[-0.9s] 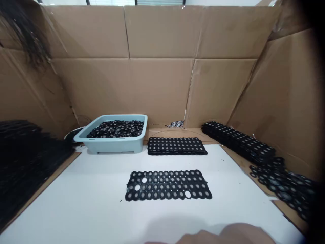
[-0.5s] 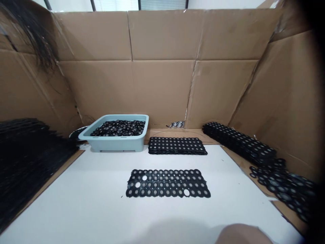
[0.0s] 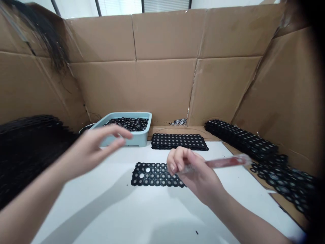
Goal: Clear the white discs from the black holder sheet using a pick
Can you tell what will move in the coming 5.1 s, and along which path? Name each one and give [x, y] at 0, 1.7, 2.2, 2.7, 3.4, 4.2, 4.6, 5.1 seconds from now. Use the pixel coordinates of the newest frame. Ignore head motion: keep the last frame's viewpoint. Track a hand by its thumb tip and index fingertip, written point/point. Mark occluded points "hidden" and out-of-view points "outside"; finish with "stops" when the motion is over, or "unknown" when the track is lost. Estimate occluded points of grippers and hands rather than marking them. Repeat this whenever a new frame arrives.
red translucent pen-like pick: [212, 164] [173, 172] [174, 173] [175, 173] [167, 174] [161, 162] stops
right hand: [190, 149]/[183, 172] [163, 164]/[162, 174] [165, 166]/[164, 176] [164, 167]/[163, 176] [159, 171]/[158, 168] [155, 165]/[153, 170] [154, 165]/[152, 170] [155, 168]/[153, 171]

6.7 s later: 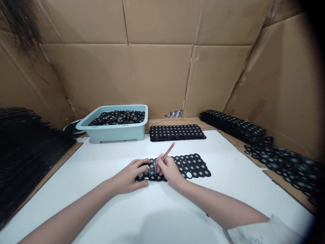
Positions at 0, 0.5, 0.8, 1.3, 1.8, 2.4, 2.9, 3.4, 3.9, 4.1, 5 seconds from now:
red translucent pen-like pick: [165, 156] [163, 164] [162, 164] [162, 167] [156, 171] [167, 161] [166, 166] [166, 164] [172, 163] [169, 165] [170, 165]
black holder sheet with white discs: [174, 167] [174, 167] [173, 167] [173, 166] [174, 169] [168, 170] [166, 170] [170, 169] stops
left hand: [147, 184]/[147, 177] [142, 165]/[147, 160] [141, 166]/[145, 159] [143, 165]/[144, 163] [144, 163]/[146, 164] [141, 160]/[143, 161] [145, 163]/[145, 164] [140, 166]/[147, 163] [145, 167]/[148, 165] [150, 169]/[148, 166] [147, 162]/[149, 161]
right hand: [157, 159]/[157, 165] [156, 160]/[153, 164] [156, 161]/[156, 162] [156, 165]/[157, 171] [152, 169]/[153, 173] [161, 160]/[163, 171] [159, 165]/[159, 173] [160, 163]/[162, 170] [167, 165]/[169, 175] [164, 168]/[166, 177] [165, 168]/[168, 178]

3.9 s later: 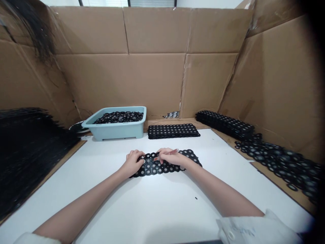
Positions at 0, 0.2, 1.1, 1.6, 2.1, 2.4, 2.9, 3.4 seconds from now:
left hand: [142, 159]/[145, 158] [147, 161]/[145, 159] [143, 154]/[145, 154] [150, 170]/[151, 159] [149, 166]/[153, 165] [148, 166]/[151, 164] [147, 164]/[147, 164] [148, 169]/[143, 164]
right hand: [161, 157]/[163, 165] [158, 159]/[160, 167] [160, 159]/[162, 167] [162, 155]/[165, 162] [164, 152]/[165, 159] [163, 152]/[164, 159] [159, 157]/[157, 161] [157, 146]/[156, 157]

